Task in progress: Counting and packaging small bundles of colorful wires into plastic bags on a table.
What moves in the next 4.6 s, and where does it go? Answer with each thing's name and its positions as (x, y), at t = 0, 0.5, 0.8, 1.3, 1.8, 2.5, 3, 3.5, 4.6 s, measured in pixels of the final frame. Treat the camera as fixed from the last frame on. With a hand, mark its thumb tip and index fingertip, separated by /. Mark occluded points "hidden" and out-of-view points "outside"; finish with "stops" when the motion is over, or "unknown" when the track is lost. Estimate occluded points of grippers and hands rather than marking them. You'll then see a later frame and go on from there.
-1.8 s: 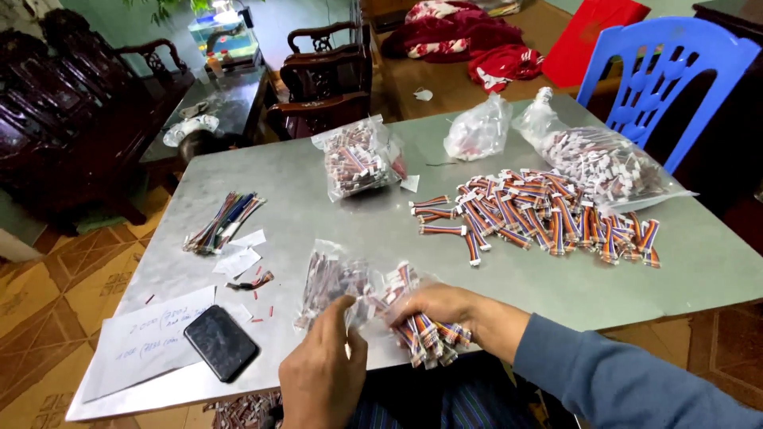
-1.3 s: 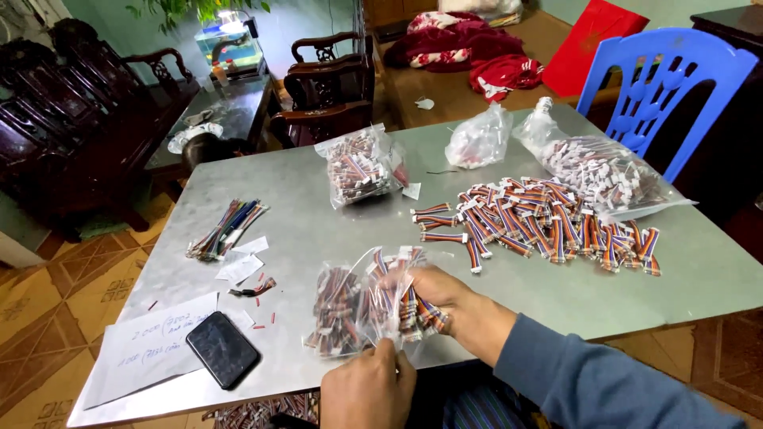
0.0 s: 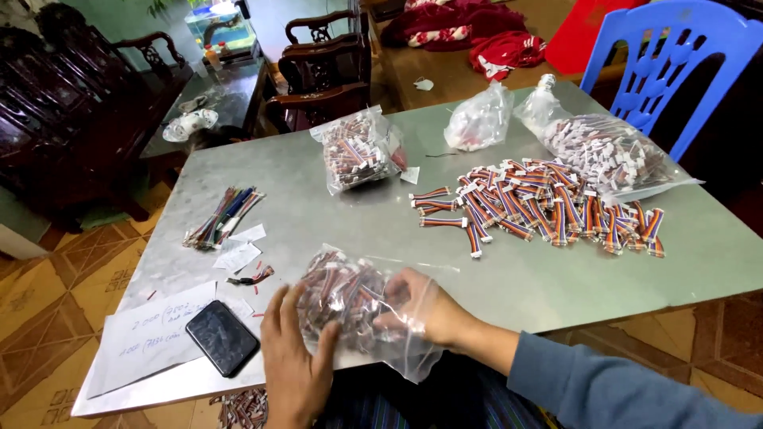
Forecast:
clear zip bag of wires: (358, 307) (347, 273) (322, 261) stops
bundle of colorful wires: hidden hidden hidden (433, 232) (416, 249) (421, 239) (429, 227) (436, 227) (410, 231)
left hand: (336, 326)/(307, 295) (349, 298)/(333, 258) (396, 336)/(380, 314) (443, 268)/(431, 252) (413, 235)/(424, 250) (437, 235)/(434, 245) (461, 212)/(438, 226) (447, 213)/(440, 226) (422, 215)/(421, 225)
right hand: (375, 323)/(387, 296) (374, 311)/(368, 304) (441, 234)/(419, 215) (448, 240)/(437, 229) (464, 222)/(476, 216) (478, 234)/(478, 218) (446, 240)/(445, 211) (446, 256)/(451, 219) (474, 213)/(473, 219)

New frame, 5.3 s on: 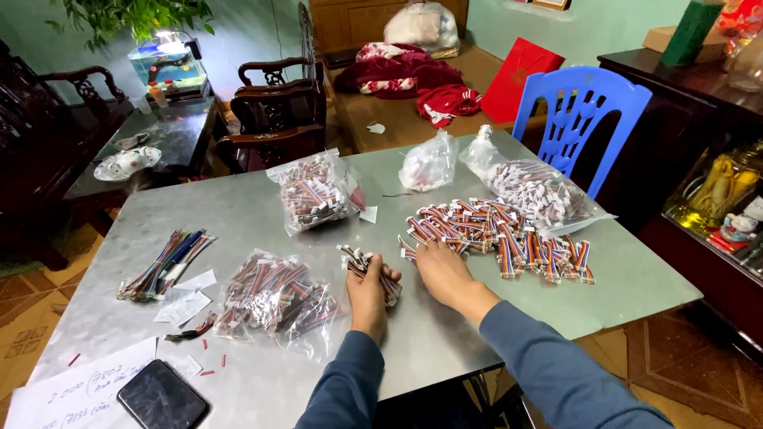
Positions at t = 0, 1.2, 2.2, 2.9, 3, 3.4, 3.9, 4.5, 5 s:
left hand: (378, 253)/(379, 261) (381, 248)/(378, 255) (401, 240)/(384, 249) (380, 244)/(372, 249) stops
right hand: (429, 268)/(426, 258) (423, 252)/(440, 232) (403, 248)/(398, 241) (416, 268)/(421, 250) (424, 281)/(440, 260) (449, 263)/(452, 262) (445, 229)/(442, 231) (404, 230)/(409, 228) (392, 241)/(394, 238)

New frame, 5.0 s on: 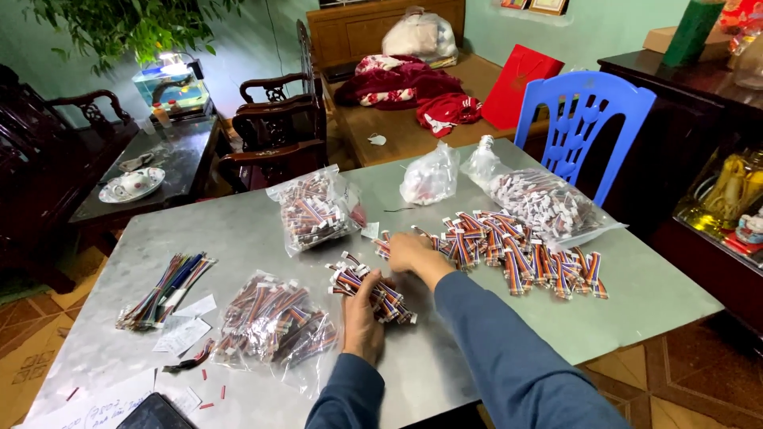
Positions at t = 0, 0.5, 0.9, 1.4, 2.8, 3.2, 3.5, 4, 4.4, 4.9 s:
clear zip bag of wires: (274, 328) (274, 328) (274, 328) (274, 328) (274, 328) (274, 328) (274, 328) (274, 328) (271, 323) (306, 340)
bundle of colorful wires: (372, 290) (370, 287) (368, 293) (368, 297) (412, 305) (410, 316) (395, 306) (443, 326) (395, 346) (393, 346)
left hand: (379, 271)/(382, 277) (379, 265)/(379, 270) (378, 271)/(377, 270) (381, 279)/(381, 278) (426, 317)/(416, 292) (430, 317)/(409, 285) (420, 312)/(406, 296) (461, 370)/(406, 294) (329, 316)/(324, 322) (365, 350)/(362, 323)
right hand: (396, 262)/(398, 258) (406, 255)/(409, 256) (389, 268)/(382, 271) (424, 285)/(427, 276) (448, 273)/(432, 245) (394, 337)/(385, 267) (412, 344)/(426, 263) (420, 317)/(405, 307) (375, 350)/(386, 356) (371, 350)/(373, 356)

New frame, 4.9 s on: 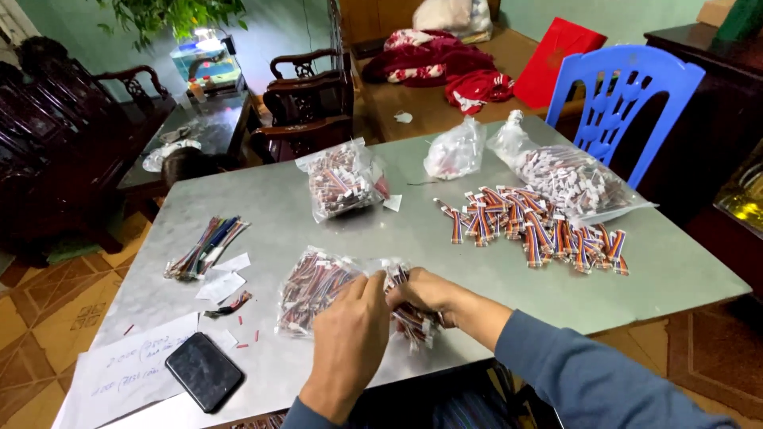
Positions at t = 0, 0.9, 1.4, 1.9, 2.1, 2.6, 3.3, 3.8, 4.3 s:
clear zip bag of wires: (328, 294) (338, 313) (346, 311) (349, 312) (348, 310) (361, 267) (372, 294) (350, 265) (326, 269)
bundle of colorful wires: (408, 305) (382, 301) (393, 305) (404, 309) (401, 308) hidden hidden hidden hidden
left hand: (381, 305)/(379, 280) (403, 348)/(413, 321) (393, 346)/(399, 315) (388, 344)/(397, 308) (385, 340)/(391, 306) (297, 268)/(326, 241) (298, 271)/(324, 268) (342, 267)/(345, 259) (341, 321)/(346, 276)
right hand: (387, 307)/(388, 313) (375, 280)/(371, 296) (394, 307)/(398, 320) (418, 310)/(433, 306) (431, 300)/(444, 291) (430, 214)/(438, 241) (434, 216)/(448, 245) (389, 210)/(377, 224) (452, 215)/(490, 188)

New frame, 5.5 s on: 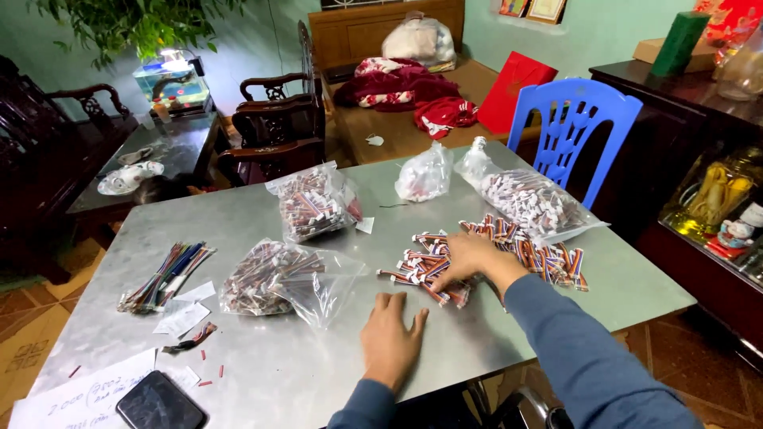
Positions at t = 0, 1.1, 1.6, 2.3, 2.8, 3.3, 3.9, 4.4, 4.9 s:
bundle of colorful wires: (427, 267) (410, 262) (375, 277) (372, 282) (369, 277) (363, 273) stops
left hand: (423, 311)/(404, 299) (403, 270)/(397, 281) (385, 271)/(384, 290) (367, 265)/(371, 271) (382, 262)/(371, 265) (374, 262)/(376, 275) (378, 260)/(380, 273) (377, 261)/(376, 268) (381, 260)/(382, 273)
right hand: (432, 289)/(450, 245) (418, 273)/(414, 253) (381, 299)/(375, 265) (421, 275)/(436, 248) (434, 245)/(429, 236) (380, 282)/(370, 278) (404, 243)/(407, 243) (418, 196)/(411, 196) (415, 210)/(410, 222)

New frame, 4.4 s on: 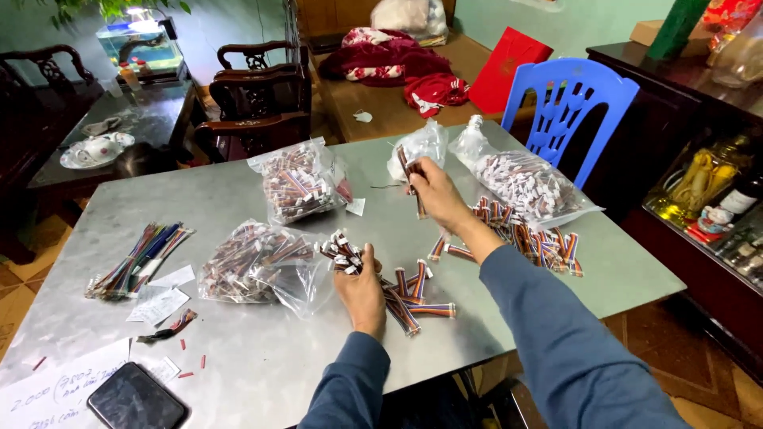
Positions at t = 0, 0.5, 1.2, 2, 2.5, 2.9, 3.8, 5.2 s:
bundle of colorful wires: (352, 261) (353, 262) (352, 261) (350, 260) (355, 253) (358, 246) (356, 260) (348, 270)
left hand: (369, 248)/(367, 255) (373, 247)/(375, 261) (372, 248)/(372, 260) (368, 248)/(367, 254) (379, 242)/(377, 262) (381, 238)/(373, 253) (379, 257)/(365, 253) (362, 257)/(365, 270)
right hand: (412, 179)/(405, 179) (409, 194)/(403, 207) (425, 268)/(407, 256) (386, 276)/(412, 261) (396, 249)/(399, 239) (386, 257)/(372, 250) (392, 234)/(393, 237) (434, 307)/(439, 275)

